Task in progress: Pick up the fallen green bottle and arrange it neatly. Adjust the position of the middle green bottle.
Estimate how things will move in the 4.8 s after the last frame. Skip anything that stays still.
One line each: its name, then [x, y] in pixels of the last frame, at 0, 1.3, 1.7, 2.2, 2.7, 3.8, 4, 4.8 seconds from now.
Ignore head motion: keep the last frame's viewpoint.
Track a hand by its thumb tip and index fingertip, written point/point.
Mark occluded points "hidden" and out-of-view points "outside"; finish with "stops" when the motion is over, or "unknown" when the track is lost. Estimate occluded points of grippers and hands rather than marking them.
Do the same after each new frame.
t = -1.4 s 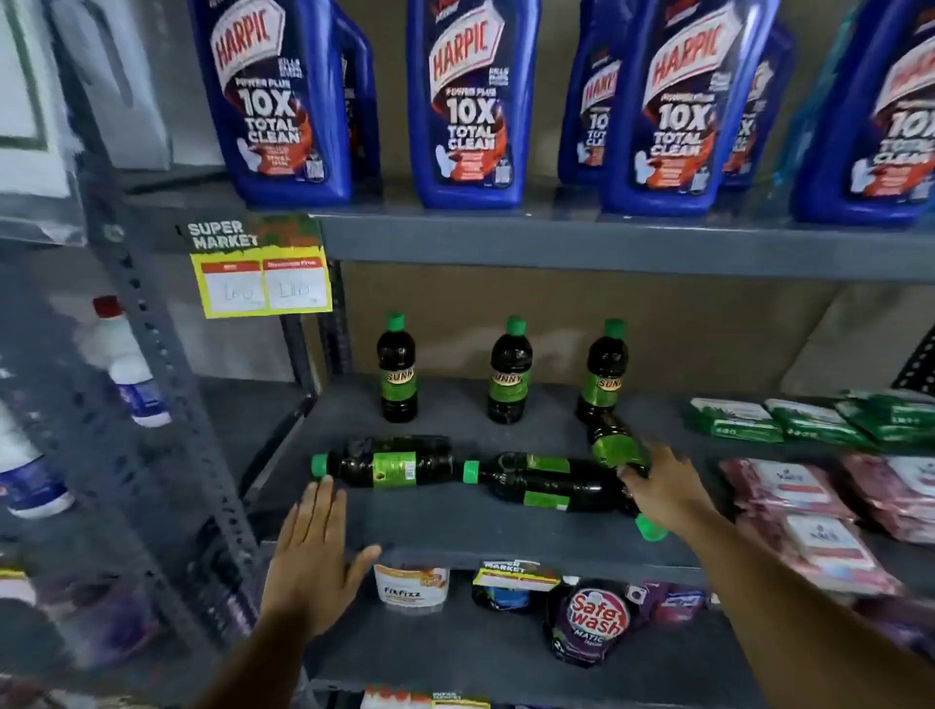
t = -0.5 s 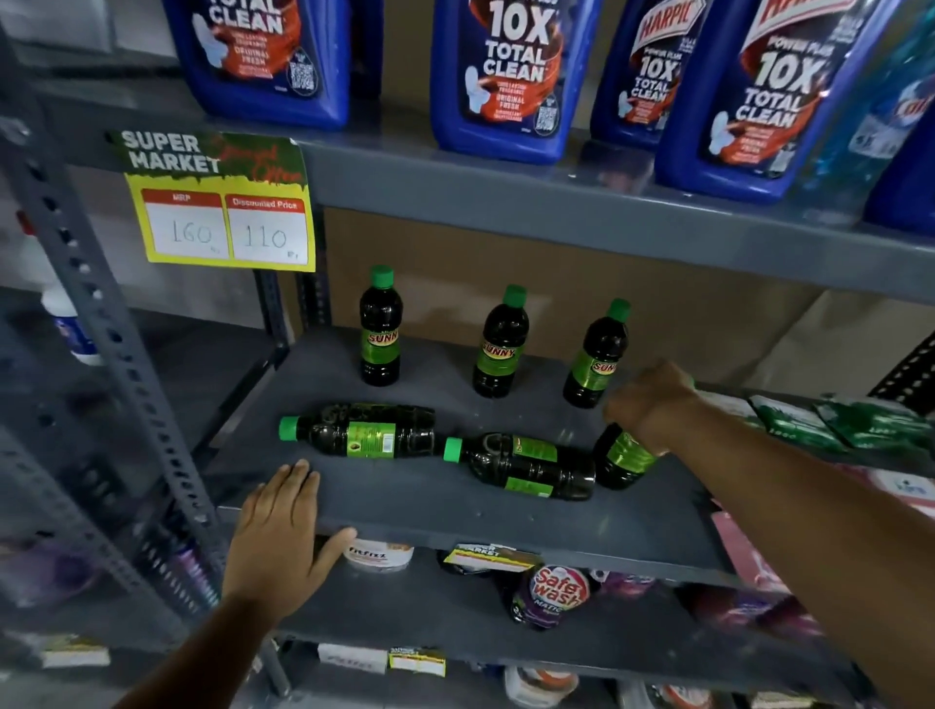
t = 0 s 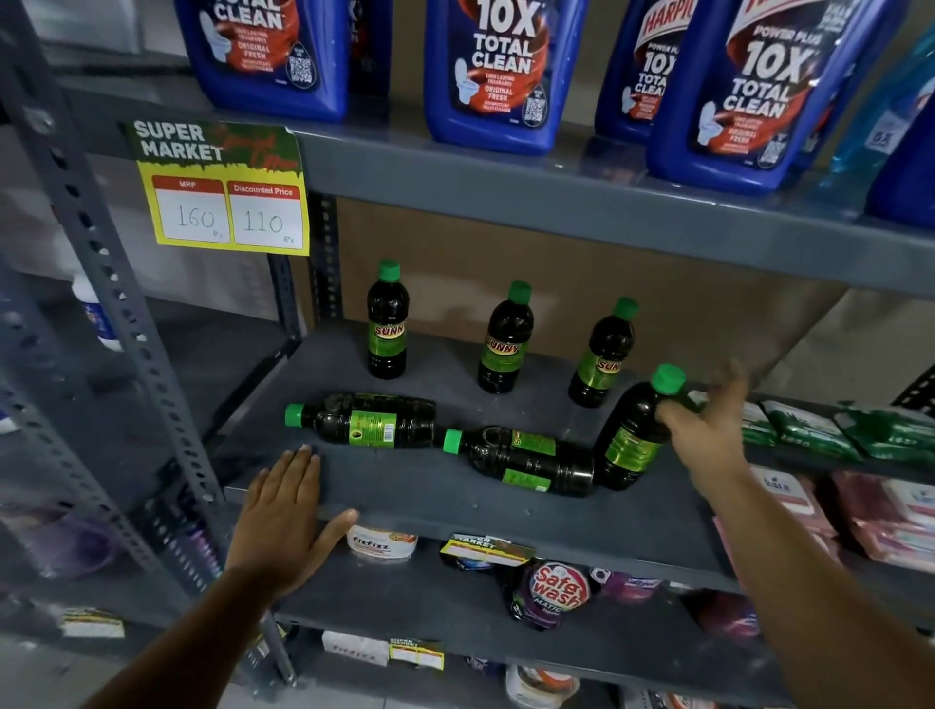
dark Sunny bottle with green cap: [523, 459] [523, 459] [523, 459] [523, 459] [509, 420] [514, 402] stops
left hand: [352, 508]/[310, 466] [357, 516]/[312, 452] [358, 520]/[311, 462] stops
right hand: [654, 401]/[719, 361] [595, 462]/[623, 429] [604, 447]/[675, 423] [557, 463]/[581, 408] [501, 445]/[517, 392] [483, 432]/[547, 389] [478, 436]/[535, 395] [388, 435]/[386, 380]

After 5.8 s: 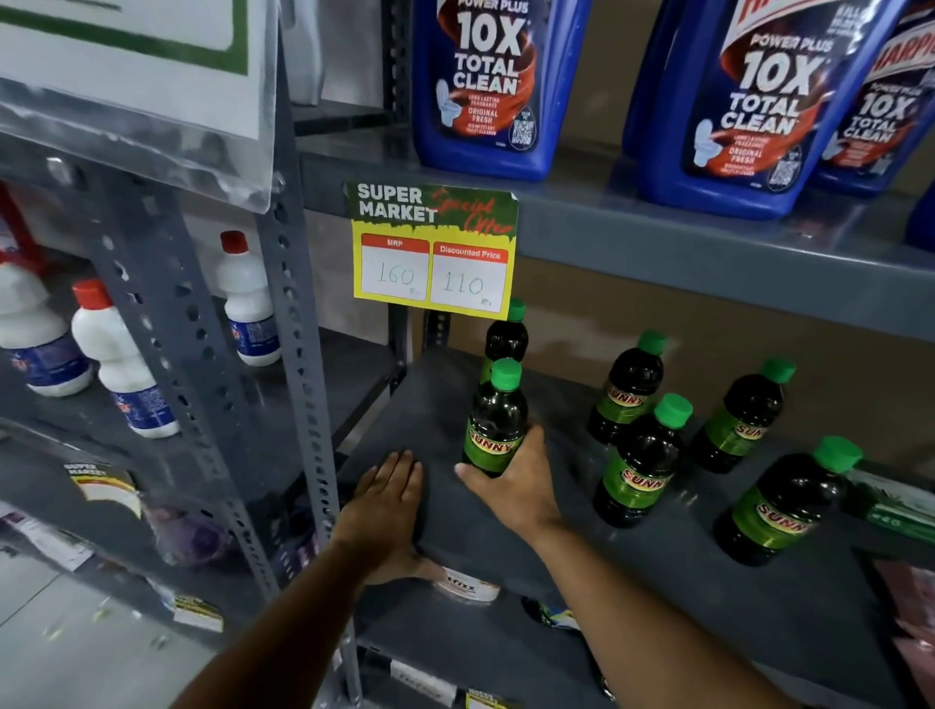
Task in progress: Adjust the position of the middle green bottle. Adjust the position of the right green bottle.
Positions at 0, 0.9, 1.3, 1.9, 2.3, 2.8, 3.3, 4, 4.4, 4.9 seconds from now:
dark Sunny bottle with green cap: [782, 504] [782, 504] [780, 494] [800, 573] [808, 579] stops
dark Sunny bottle with green cap: [641, 465] [641, 465] [641, 465] [641, 465] [641, 465] [644, 461] [641, 498] [646, 523] stops
right hand: [467, 470]/[509, 426] [708, 528]/[781, 550] [719, 520]/[787, 505] [733, 609]/[788, 590] [720, 623]/[823, 621] [596, 497]/[672, 462] [589, 536]/[639, 514] [573, 587]/[660, 553] [463, 494]/[523, 436] [459, 471]/[494, 443]

